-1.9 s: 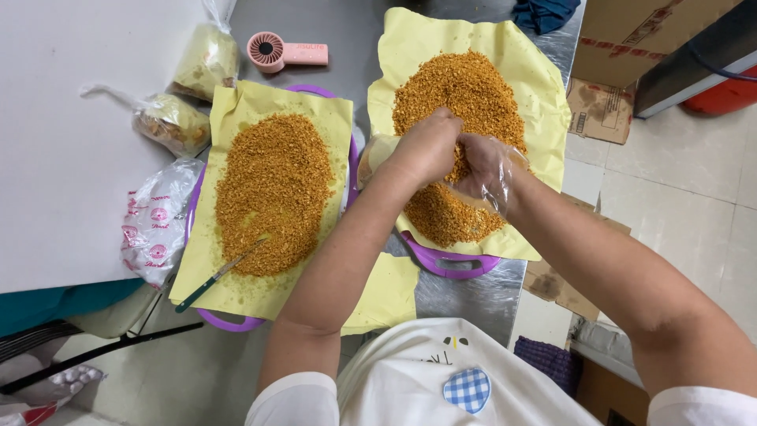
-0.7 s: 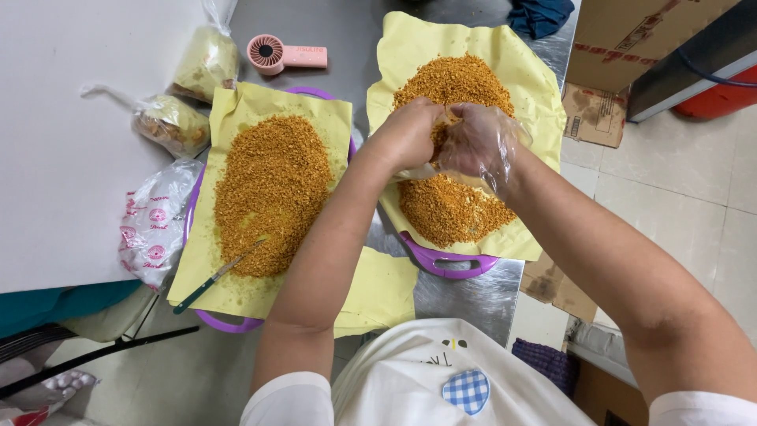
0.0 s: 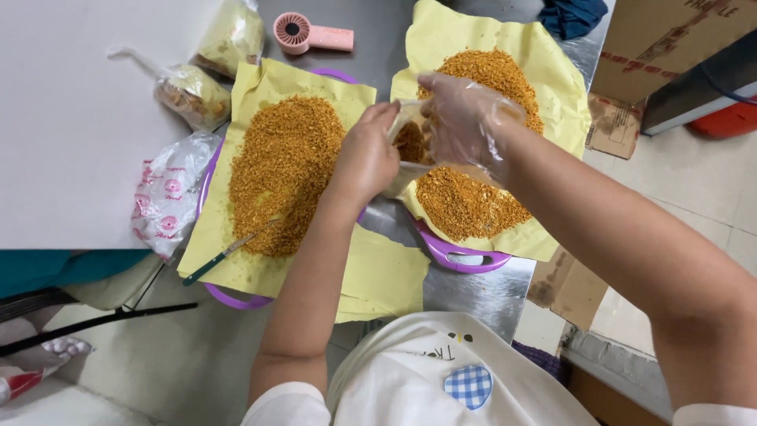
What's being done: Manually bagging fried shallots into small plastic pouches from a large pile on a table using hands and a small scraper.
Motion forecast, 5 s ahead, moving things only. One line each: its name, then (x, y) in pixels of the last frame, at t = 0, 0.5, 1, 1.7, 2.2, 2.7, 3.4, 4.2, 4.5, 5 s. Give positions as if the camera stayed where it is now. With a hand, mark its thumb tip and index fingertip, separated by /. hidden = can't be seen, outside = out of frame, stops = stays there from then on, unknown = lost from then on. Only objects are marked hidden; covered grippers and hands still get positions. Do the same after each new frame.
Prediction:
clear plastic pouch of fried shallots: (409, 144) (406, 146) (414, 143) (417, 138) (420, 137) (449, 136) (471, 164) (453, 154) (414, 149) (404, 143)
left hand: (386, 145)/(393, 98) (390, 147)/(399, 99) (391, 144)/(399, 96) (386, 151)/(399, 104) (392, 152)/(406, 104) (423, 146)/(442, 100) (467, 150)/(486, 113) (441, 137)/(458, 100) (392, 142)/(404, 97) (380, 137)/(387, 91)
right hand: (414, 71)/(401, 120) (419, 80)/(408, 121) (515, 68)/(473, 90) (430, 179)/(440, 147) (432, 165)/(432, 150) (490, 129)/(481, 130) (501, 115)/(485, 126) (455, 114)/(446, 131) (426, 106)/(411, 121) (508, 83)/(461, 93)

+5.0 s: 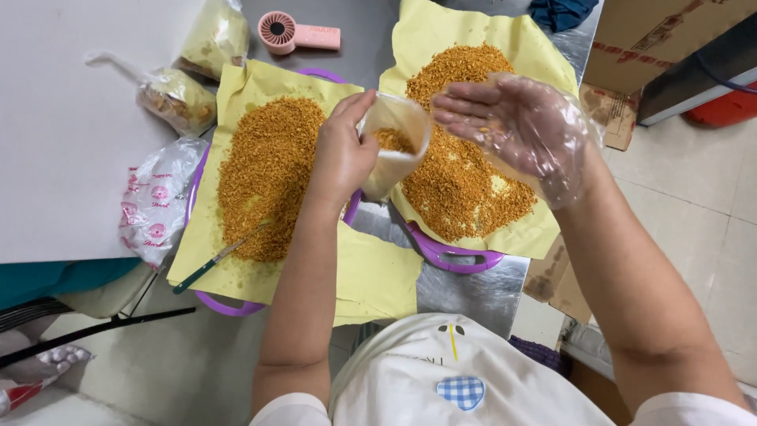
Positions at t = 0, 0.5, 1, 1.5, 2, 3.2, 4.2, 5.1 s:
clear plastic pouch of fried shallots: (393, 144) (401, 144) (402, 141) (414, 142) (431, 138) (411, 144) (402, 161) (373, 186)
left hand: (368, 139)/(375, 92) (368, 149)/(379, 99) (370, 153)/(380, 102) (385, 152)/(399, 103) (404, 147)/(420, 100) (393, 138)/(406, 94) (380, 155)/(396, 147) (349, 180)/(359, 179)
right hand: (496, 82)/(449, 93) (427, 197)/(440, 154) (438, 155)/(443, 143) (483, 131)/(472, 138) (519, 107)/(503, 106) (430, 99)/(419, 121) (472, 153)/(466, 159) (486, 162)/(487, 158)

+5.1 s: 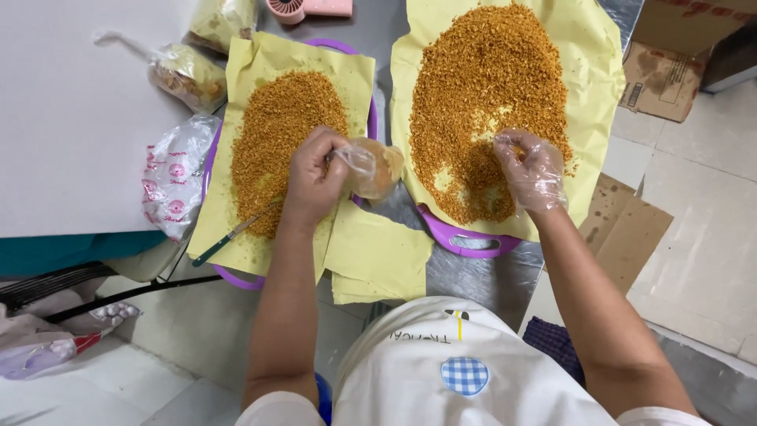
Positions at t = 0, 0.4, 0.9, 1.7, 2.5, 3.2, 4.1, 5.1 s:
clear plastic pouch of fried shallots: (373, 168) (372, 171) (382, 185) (339, 202) (286, 102) outside outside outside
left hand: (347, 162)/(357, 161) (365, 176)/(341, 148) (389, 166)/(382, 151) (258, 160)/(293, 168) (210, 47)/(240, 69) outside outside (280, 48)/(286, 30)
right hand: (500, 141)/(501, 136) (506, 143)/(506, 137) (500, 152)/(500, 148) (488, 171)/(480, 151) (486, 158)/(499, 139) (497, 177)/(501, 163) (493, 181)/(491, 159) (493, 138)/(491, 145)

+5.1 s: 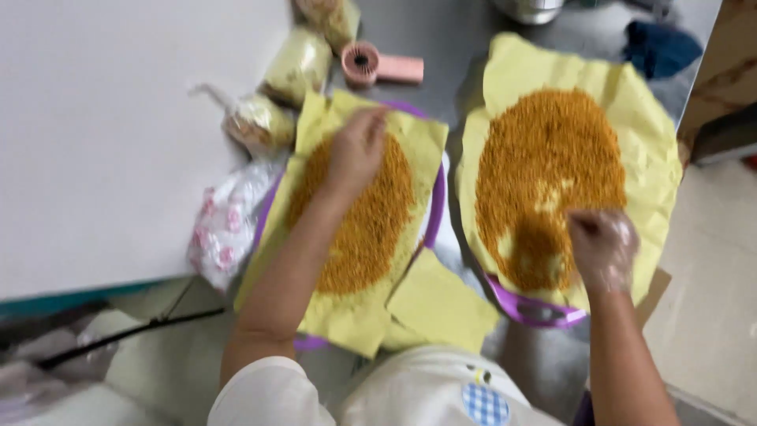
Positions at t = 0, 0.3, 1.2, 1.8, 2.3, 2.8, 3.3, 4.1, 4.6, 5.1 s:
long empty clear plastic bag: hidden hidden (242, 197) (252, 172) (234, 181) (203, 173) (134, 202) (227, 174) (229, 220) (234, 211)
left hand: (383, 125)/(390, 109) (414, 284)/(417, 263) (227, 226)/(222, 206) (250, 168)/(243, 176) (204, 168)/(212, 166) (150, 167)/(155, 158) (105, 215)/(121, 209) (209, 192)/(205, 191) (194, 188)/(198, 185) (434, 223)/(433, 215)
right hand: (569, 216)/(565, 222) (557, 238)/(552, 230) (566, 271)/(580, 270) (563, 278)/(568, 268) (556, 267)/(559, 257) (559, 266)/(582, 246) (575, 261)/(590, 245) (586, 251)/(555, 233) (621, 271)/(552, 233) (620, 256)/(534, 212)

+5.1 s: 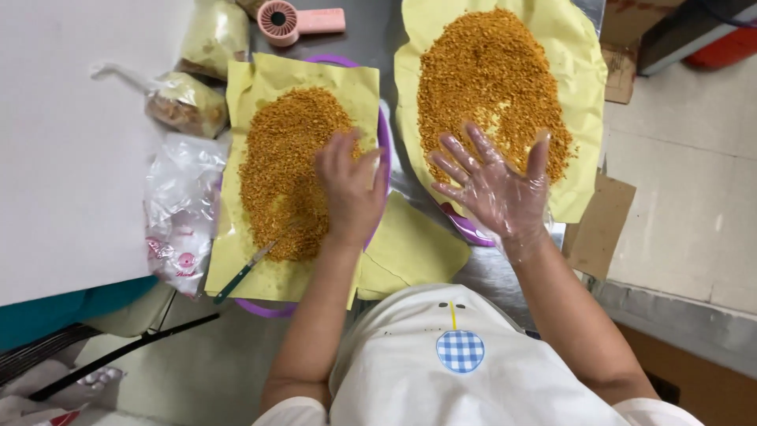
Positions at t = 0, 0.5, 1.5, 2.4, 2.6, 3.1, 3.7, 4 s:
left hand: (379, 157)/(376, 150) (447, 154)/(446, 157) (437, 133)/(441, 127) (479, 181)/(477, 182) (474, 186)/(478, 178) (449, 147)/(442, 130) (447, 186)/(445, 186) (451, 188)/(450, 188)
right hand: (549, 147)/(470, 126) (569, 148)/(488, 126) (565, 169)/(477, 146) (473, 175)/(440, 156) (472, 183)/(442, 166) (495, 168)/(455, 153) (521, 168)/(486, 149) (520, 171)/(486, 149)

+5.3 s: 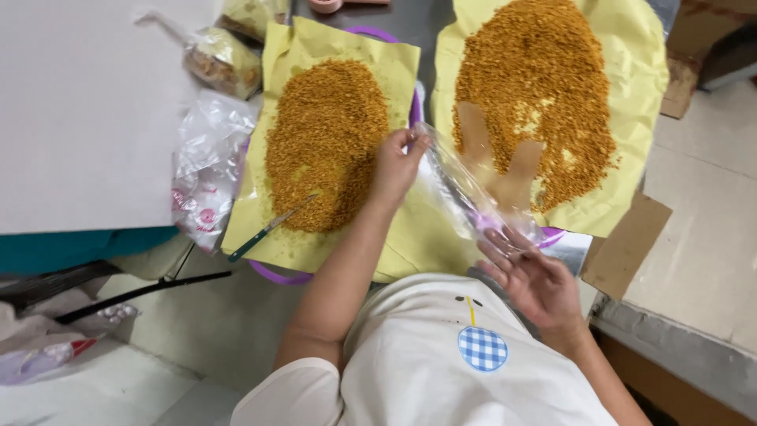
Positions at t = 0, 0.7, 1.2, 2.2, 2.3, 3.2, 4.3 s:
long empty clear plastic bag: (203, 148) (203, 148) (203, 148) (307, 140) (343, 158) (323, 206) (489, 222)
left hand: (436, 142)/(430, 146) (219, 150)/(234, 169) (159, 144)/(169, 142) (302, 164)/(291, 158) (272, 161)/(259, 151) (146, 191)/(147, 174) (512, 198)/(502, 187)
right hand: (542, 251)/(505, 225) (535, 272)/(537, 266) (528, 241)/(526, 208) (331, 190)/(335, 134) (356, 167)/(355, 134) (513, 164)/(485, 158) (519, 188)/(519, 177)

